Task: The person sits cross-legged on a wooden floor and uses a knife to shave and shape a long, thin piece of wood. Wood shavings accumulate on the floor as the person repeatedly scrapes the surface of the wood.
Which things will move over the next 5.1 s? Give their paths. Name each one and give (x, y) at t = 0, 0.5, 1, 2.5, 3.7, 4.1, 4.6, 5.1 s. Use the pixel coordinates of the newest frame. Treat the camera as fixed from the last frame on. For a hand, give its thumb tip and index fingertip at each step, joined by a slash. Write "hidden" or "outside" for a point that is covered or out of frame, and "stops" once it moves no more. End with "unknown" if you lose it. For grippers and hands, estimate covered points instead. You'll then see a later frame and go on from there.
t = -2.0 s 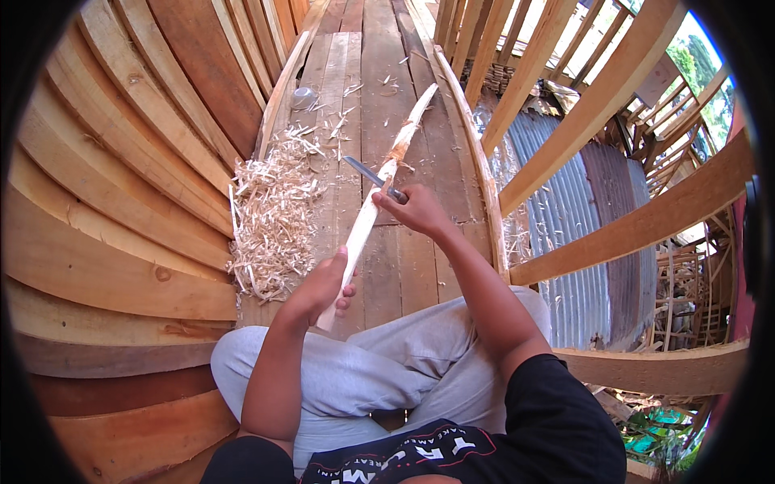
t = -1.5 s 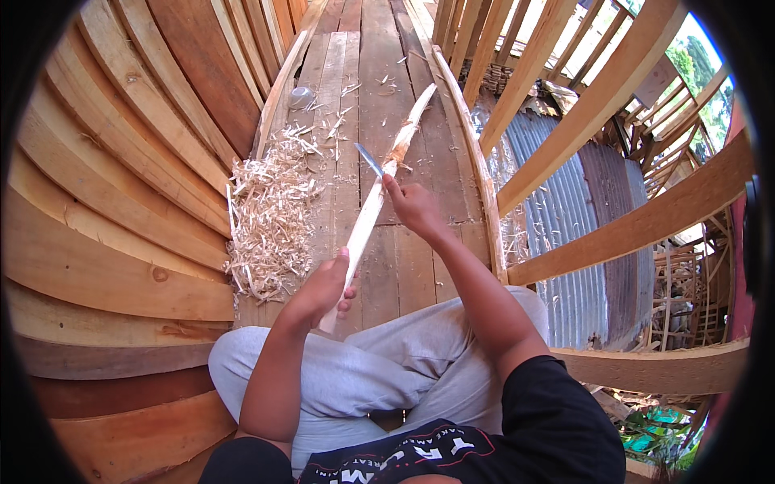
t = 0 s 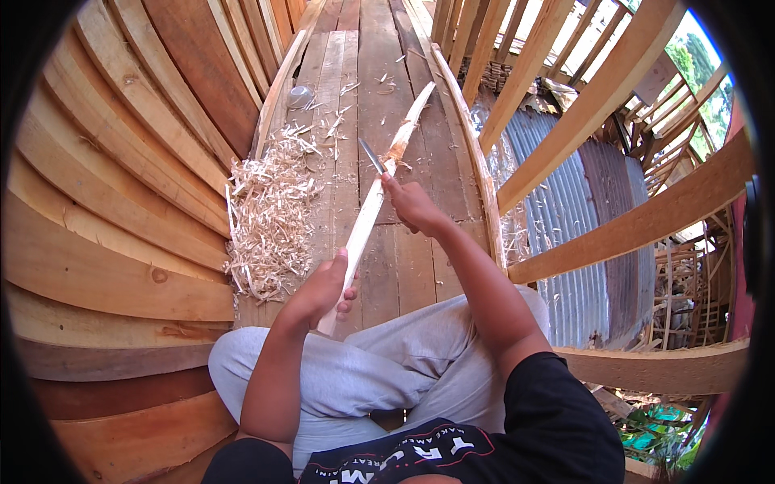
knife with dark handle: (384, 173) (384, 178) (391, 181) (383, 176) (393, 172) (393, 170) (397, 177) (398, 182)
left hand: (345, 248)/(354, 278) (339, 248)/(345, 277) (336, 245)/(346, 275) (341, 251)/(347, 278) (340, 248)/(348, 279) (344, 246)/(353, 275) (340, 252)/(345, 282) (334, 247)/(338, 277)
right hand: (385, 176)/(399, 212) (386, 183)/(402, 206) (400, 181)/(395, 207) (382, 179)/(397, 205) (390, 179)/(405, 195) (394, 172)/(397, 202) (401, 176)/(419, 204) (403, 185)/(402, 197)

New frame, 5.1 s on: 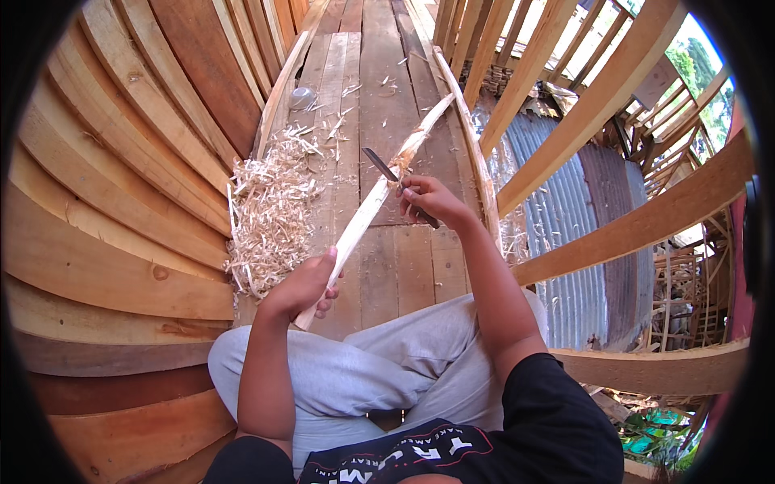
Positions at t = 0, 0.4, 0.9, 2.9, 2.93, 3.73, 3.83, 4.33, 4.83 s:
knife with dark handle: (398, 184) (392, 185) (392, 194) (385, 199) (384, 200) (371, 217) (400, 190) (374, 216) (386, 204)
left hand: (334, 247)/(338, 277) (330, 249)/(336, 279) (322, 260)/(326, 291) (325, 239)/(349, 264) (327, 241)/(350, 266) (345, 253)/(356, 278) (345, 255)/(356, 280) (344, 256)/(353, 280) (337, 255)/(345, 279)
right hand: (403, 187)/(402, 199) (395, 176)/(410, 207) (394, 183)/(412, 214) (394, 192)/(402, 216) (392, 194)/(402, 218) (402, 195)/(409, 216) (412, 186)/(418, 207) (401, 192)/(408, 211) (404, 191)/(409, 212)

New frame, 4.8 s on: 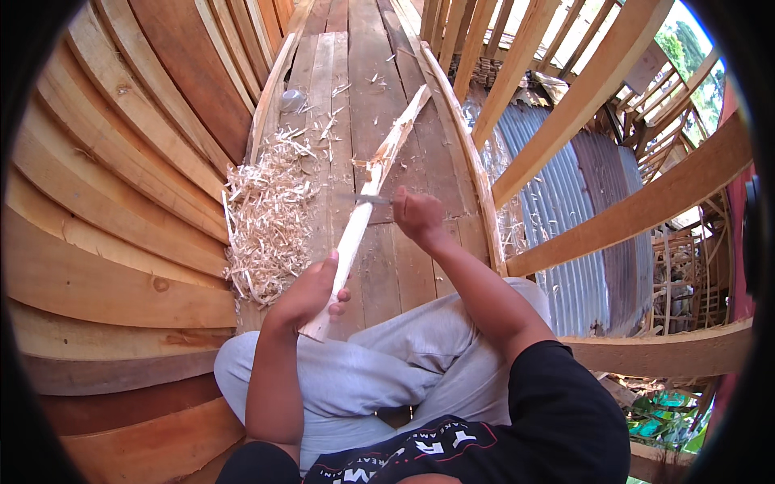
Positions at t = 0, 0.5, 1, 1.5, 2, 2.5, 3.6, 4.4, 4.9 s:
knife with dark handle: (385, 201) (391, 189) (393, 186) (402, 177) (392, 168) (407, 161) (422, 165) (400, 156) (392, 174)
right hand: (402, 188)/(409, 208) (410, 181)/(414, 201) (400, 183)/(405, 202) (403, 180)/(407, 199) (398, 168)/(405, 187) (415, 162)/(417, 170) (423, 153)/(433, 185) (408, 166)/(402, 174) (389, 183)/(409, 202)

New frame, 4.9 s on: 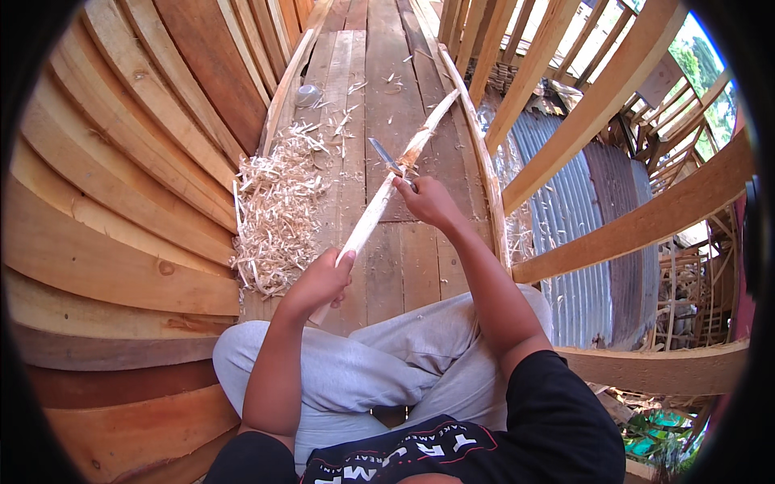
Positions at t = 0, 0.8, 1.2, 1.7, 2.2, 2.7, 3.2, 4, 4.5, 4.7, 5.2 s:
knife with dark handle: (400, 174) (396, 192) (474, 179) (394, 165) (452, 180) (433, 193) (449, 224) (431, 258) stops
left hand: (352, 253)/(351, 268) (339, 248)/(340, 268) (352, 235)/(353, 257) (353, 236)/(355, 258) (356, 233)/(358, 257) stops
right hand: (397, 182)/(415, 203) (401, 192)/(424, 218) (476, 164)/(466, 176) (410, 172)/(406, 171) (441, 190)/(440, 183) (431, 208)/(432, 195) (462, 229)/(458, 214) (447, 250)/(453, 241) (434, 239)/(439, 241) (459, 189)/(456, 194) (419, 321)/(433, 306)

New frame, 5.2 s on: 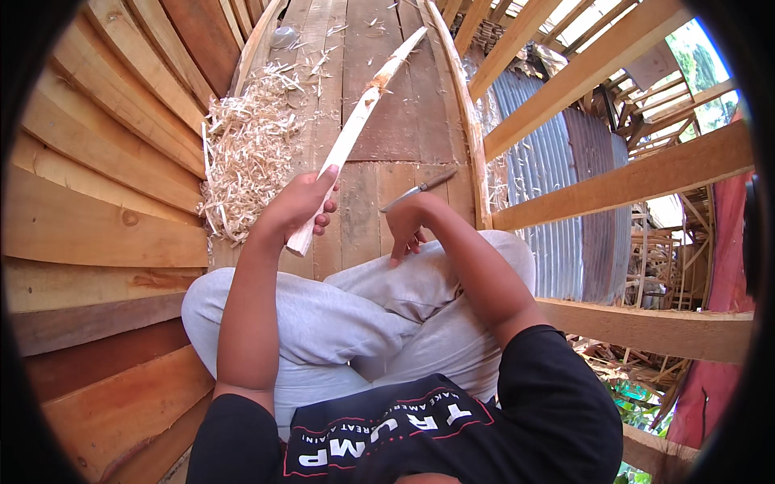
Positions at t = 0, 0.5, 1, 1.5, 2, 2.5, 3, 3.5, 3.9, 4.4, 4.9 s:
knife with dark handle: (420, 189) (420, 189) (420, 189) (420, 189) (406, 186) (382, 162) (370, 208) (385, 155) (385, 154) (374, 193) (393, 158)
right hand: (398, 265)/(412, 251) (403, 265)/(409, 258) (402, 248)/(409, 245) (408, 142)/(402, 141) (431, 194)/(427, 181) (400, 184)/(400, 173) (388, 198)/(382, 187) (403, 173)/(401, 161) (404, 169)/(403, 157) (392, 189)/(385, 178) (413, 172)/(409, 160)

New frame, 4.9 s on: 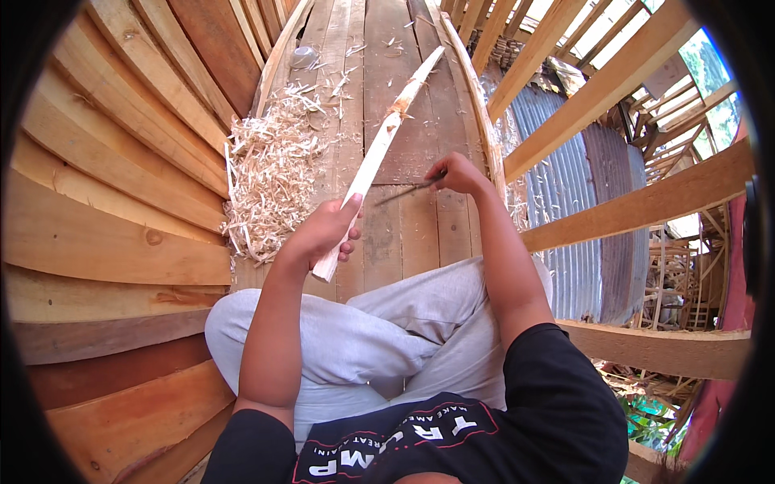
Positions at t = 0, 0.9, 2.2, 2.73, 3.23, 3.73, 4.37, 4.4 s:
knife with dark handle: (418, 186) (440, 153) (464, 169) (439, 189) (430, 193) (434, 216) (371, 249) (373, 245)
right hand: (435, 194)/(431, 182) (434, 169)/(440, 158) (448, 186)/(458, 168) (442, 194)/(442, 183) (411, 216)/(424, 188) (397, 227)/(410, 205) (349, 236)/(353, 235) (354, 232)/(358, 233)

